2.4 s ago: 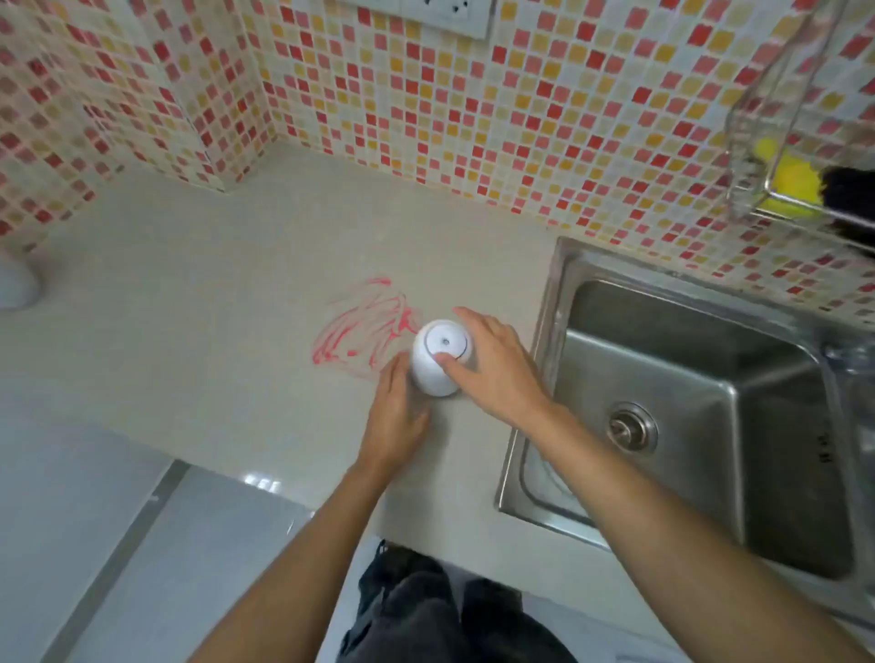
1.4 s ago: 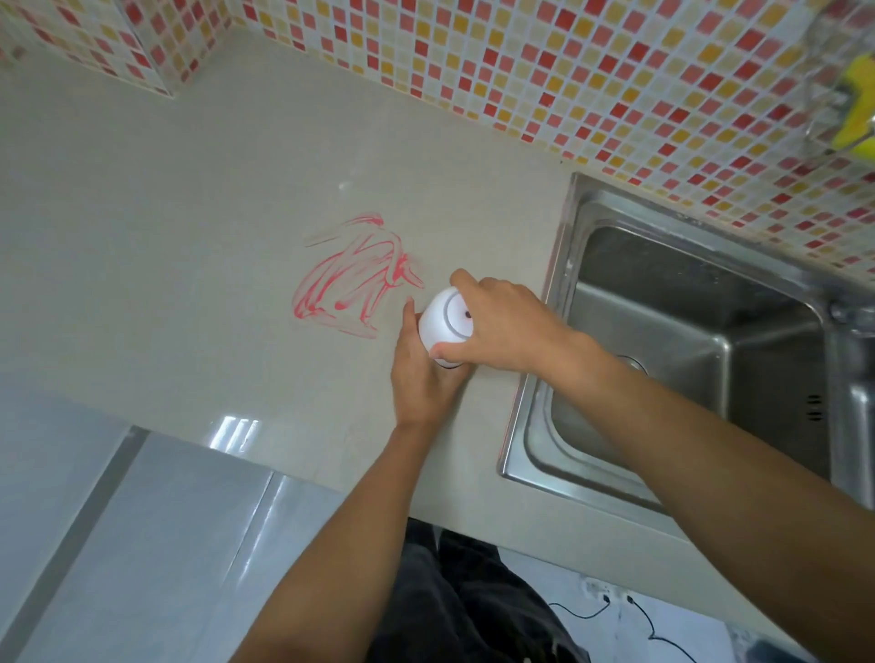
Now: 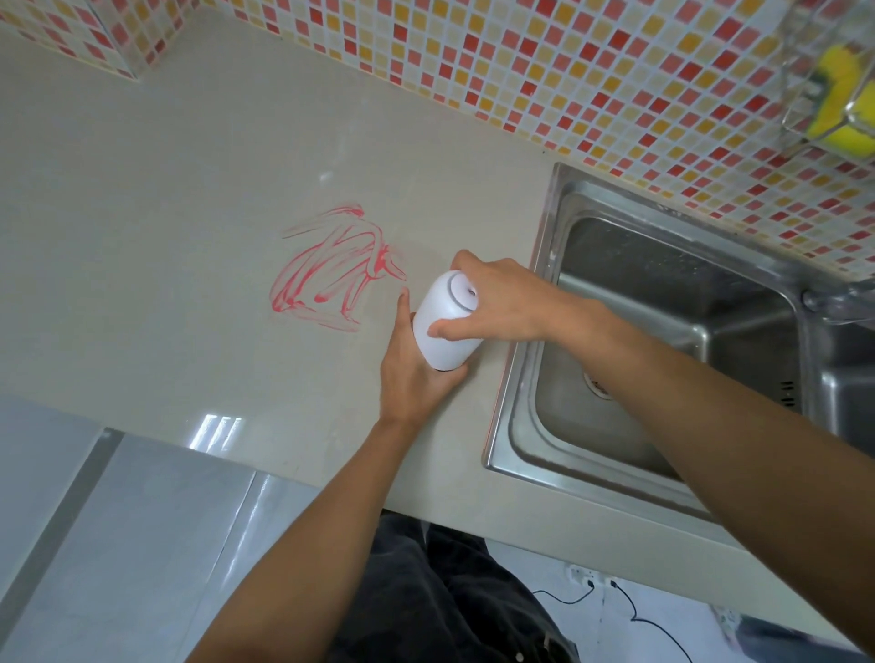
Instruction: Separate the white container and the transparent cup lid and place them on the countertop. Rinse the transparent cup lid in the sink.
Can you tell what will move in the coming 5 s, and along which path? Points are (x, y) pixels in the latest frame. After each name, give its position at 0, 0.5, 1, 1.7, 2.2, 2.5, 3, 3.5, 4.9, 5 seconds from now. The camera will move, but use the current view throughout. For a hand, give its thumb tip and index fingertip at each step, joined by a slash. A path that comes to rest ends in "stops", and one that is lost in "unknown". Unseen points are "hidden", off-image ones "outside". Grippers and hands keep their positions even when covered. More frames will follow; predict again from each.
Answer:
white plastic container: (446, 320) (461, 300) (512, 259) (448, 270) (433, 274) stops
transparent cup lid: hidden (436, 352) (429, 319) (392, 340) (561, 392) (618, 409) (624, 386) (630, 367) outside outside
left hand: (471, 355)/(399, 289) (471, 357)/(428, 302) (460, 341)/(404, 305) (417, 360)/(369, 305) (567, 417)/(554, 375) (588, 426)/(626, 381) (582, 406)/(628, 367) (599, 400)/(647, 363) outside outside
right hand: (431, 327)/(459, 285) (478, 324)/(459, 253) (513, 284)/(524, 227) (434, 315)/(470, 246) (620, 451)/(642, 428) (659, 452)/(685, 434) (659, 452)/(694, 431) (670, 444)/(687, 425) (790, 321)/(788, 311) (826, 318)/(819, 311)

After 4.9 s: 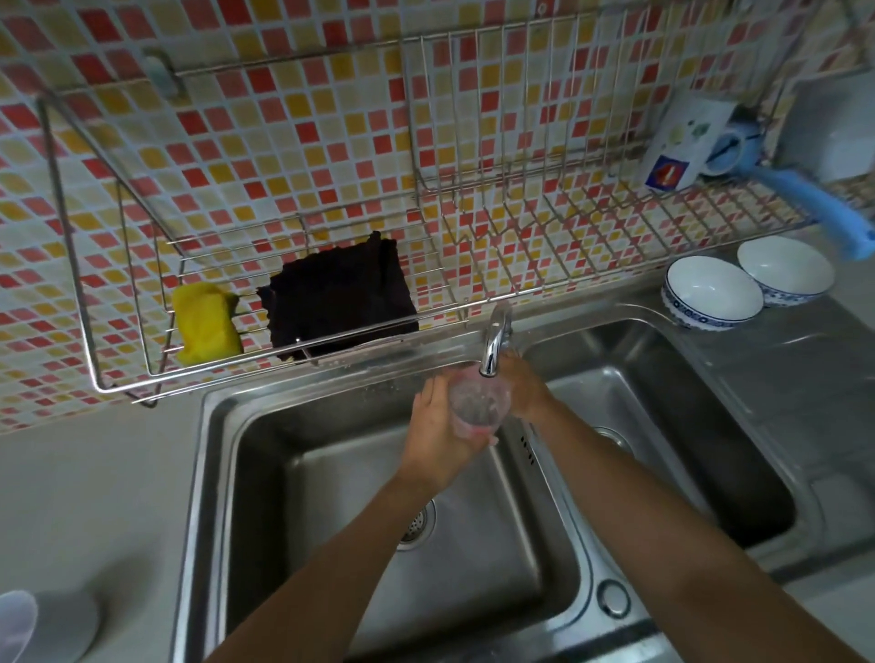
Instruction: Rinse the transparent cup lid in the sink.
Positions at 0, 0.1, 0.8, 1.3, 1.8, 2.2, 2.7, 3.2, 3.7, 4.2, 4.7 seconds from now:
transparent cup lid: (477, 403) (472, 402) (486, 410) (477, 393) (481, 405) (451, 477) (429, 516) (414, 521) (382, 497) (332, 546) (173, 517)
yellow sponge: (206, 324) (206, 324) (206, 324) (206, 324) (206, 324) (206, 324) (206, 324) (206, 324) (206, 324) (206, 324) (192, 313)
left hand: (497, 438)/(467, 374) (503, 440)/(467, 380) (508, 444)/(473, 381) (504, 427)/(469, 367) (512, 437)/(469, 380) (469, 505)/(434, 449) (424, 550)/(416, 492) (387, 546)/(408, 487) (390, 546)/(417, 487) (349, 581)/(305, 517) (199, 547)/(143, 484)
right hand: (487, 382)/(481, 375) (493, 373)/(489, 368) (500, 358)/(499, 361) (519, 363)/(523, 347) (546, 478)/(543, 449) (534, 490)/(529, 458) (531, 494)/(529, 454) (532, 493)/(530, 454) (532, 494)/(530, 454) (421, 519)/(416, 476) (164, 342)/(163, 299)

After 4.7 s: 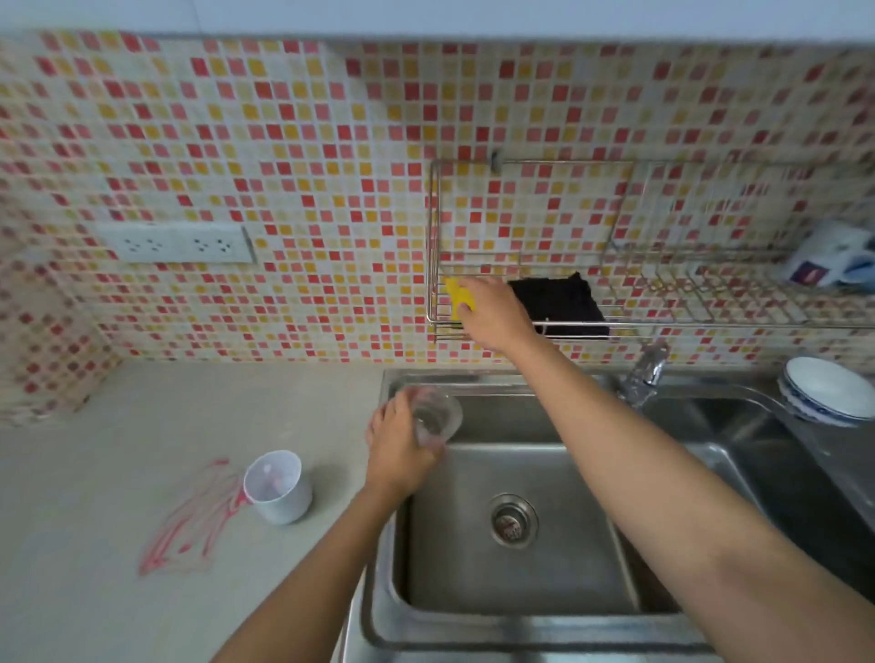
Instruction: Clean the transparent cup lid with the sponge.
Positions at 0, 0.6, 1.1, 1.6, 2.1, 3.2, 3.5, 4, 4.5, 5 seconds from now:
transparent cup lid: (432, 416) (424, 413) (487, 399) (533, 400) (542, 398) (534, 414) (538, 414) (536, 404) stops
yellow sponge: (459, 295) (487, 271) (518, 408) (545, 426) (542, 413) (531, 437) (537, 428) (539, 419) (533, 437) (530, 410)
left hand: (444, 441)/(419, 389) (435, 444)/(417, 387) (489, 430)/(481, 370) (539, 423)/(528, 373) (562, 430)/(544, 369) (539, 429)/(544, 387) (541, 435)/(547, 384) (547, 440)/(545, 374) (549, 444)/(542, 386) (539, 437)/(551, 381)
right hand: (461, 303)/(458, 281) (476, 280)/(476, 252) (531, 424)/(505, 408) (560, 429)/(539, 417) (565, 425)/(551, 412) (561, 440)/(536, 437) (568, 440)/(544, 438) (572, 442)/(554, 429) (566, 439)/(540, 435) (568, 442)/(547, 429)

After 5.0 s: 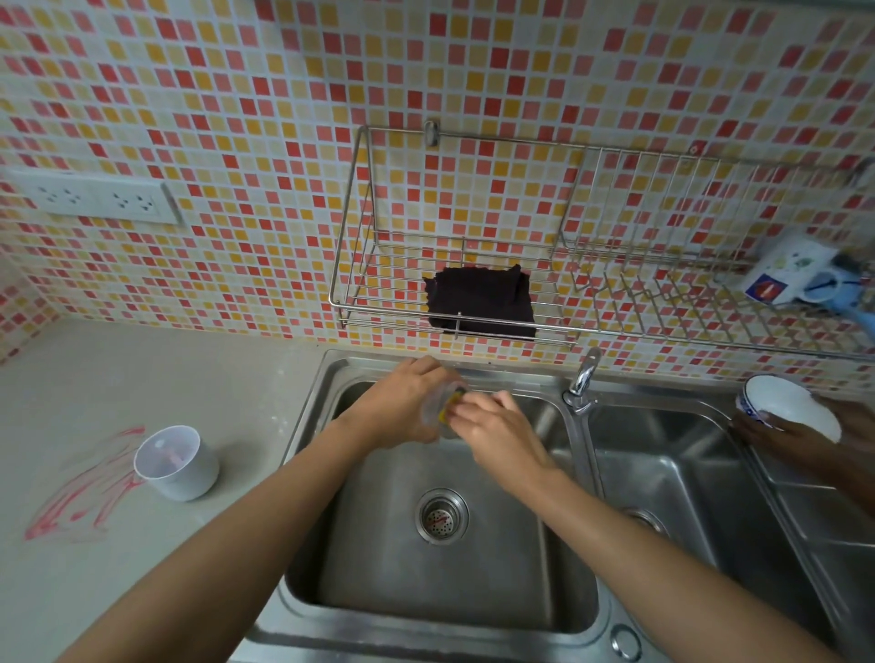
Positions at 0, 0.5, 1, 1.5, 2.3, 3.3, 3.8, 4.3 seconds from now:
yellow sponge: (450, 407) (445, 430) (446, 411) (451, 411) (449, 414) (464, 423) (460, 408) (454, 415)
left hand: (440, 439)/(463, 380) (434, 443)/(453, 383) (439, 441)/(459, 382) (434, 440)/(442, 376) (443, 446)/(453, 381) (437, 450)/(455, 385) (468, 447)/(445, 376) (448, 441)/(462, 375)

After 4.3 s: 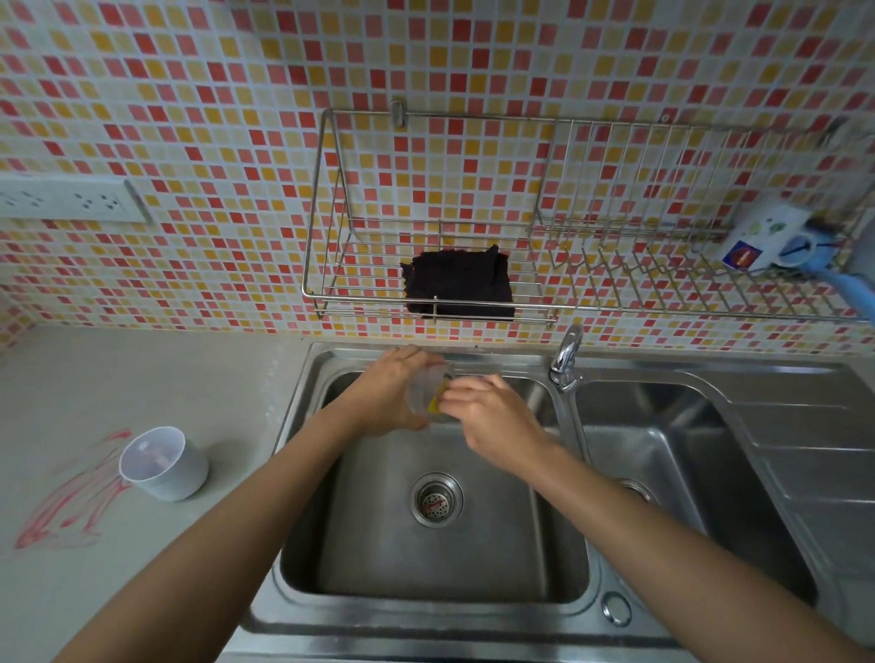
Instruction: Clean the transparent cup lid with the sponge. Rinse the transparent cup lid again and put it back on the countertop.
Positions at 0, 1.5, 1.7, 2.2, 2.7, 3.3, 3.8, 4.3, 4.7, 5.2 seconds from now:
transparent cup lid: (427, 390) (428, 392) (427, 404) (411, 397) (376, 391) (340, 377) (332, 386) (428, 396) (520, 393) (543, 400)
yellow sponge: (437, 399) (441, 389) (437, 408) (423, 416) (397, 413) (367, 260) (358, 278) (367, 288) stops
left hand: (432, 425)/(443, 359) (435, 422)/(440, 356) (430, 436)/(443, 370) (414, 427)/(421, 357) (379, 427)/(388, 356) (348, 415)/(342, 343) (340, 420)/(338, 355) (441, 437)/(432, 376) (523, 424)/(517, 369) (556, 424)/(547, 382)
right hand: (467, 425)/(440, 417) (469, 429)/(442, 414) (469, 433)/(442, 428) (439, 432)/(414, 423) (405, 416)/(384, 410) (372, 246)/(365, 244) (367, 267)/(358, 282) (533, 402)/(530, 387) (561, 394)/(577, 368) (548, 400)/(541, 380)

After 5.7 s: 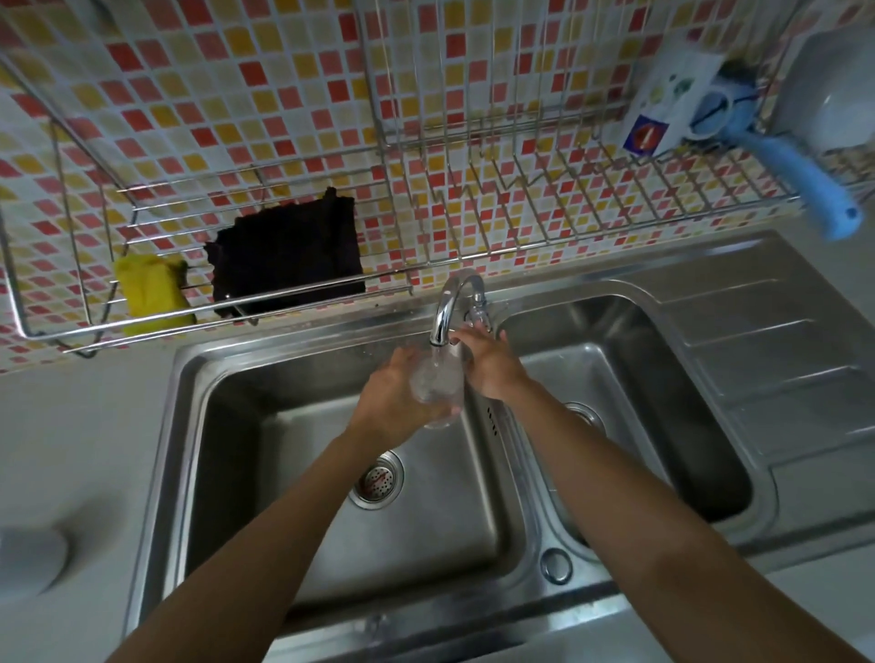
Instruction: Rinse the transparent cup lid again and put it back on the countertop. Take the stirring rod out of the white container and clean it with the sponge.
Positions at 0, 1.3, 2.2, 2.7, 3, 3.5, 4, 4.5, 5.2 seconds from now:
transparent cup lid: (436, 384) (435, 393) (402, 427) (311, 514) (273, 534) (258, 538) (205, 522) outside outside
left hand: (461, 409)/(428, 354) (455, 429)/(432, 369) (428, 463)/(393, 398) (322, 557)/(303, 485) (284, 566)/(282, 503) (252, 567)/(269, 514) (226, 559)/(260, 513) (49, 634)/outside outside
right hand: (467, 362)/(450, 334) (462, 325)/(466, 331) (477, 452)/(478, 432) (389, 570)/(401, 542) (376, 564)/(388, 526) (377, 568)/(391, 524) (376, 566)/(390, 522) (230, 547)/(239, 521) outside

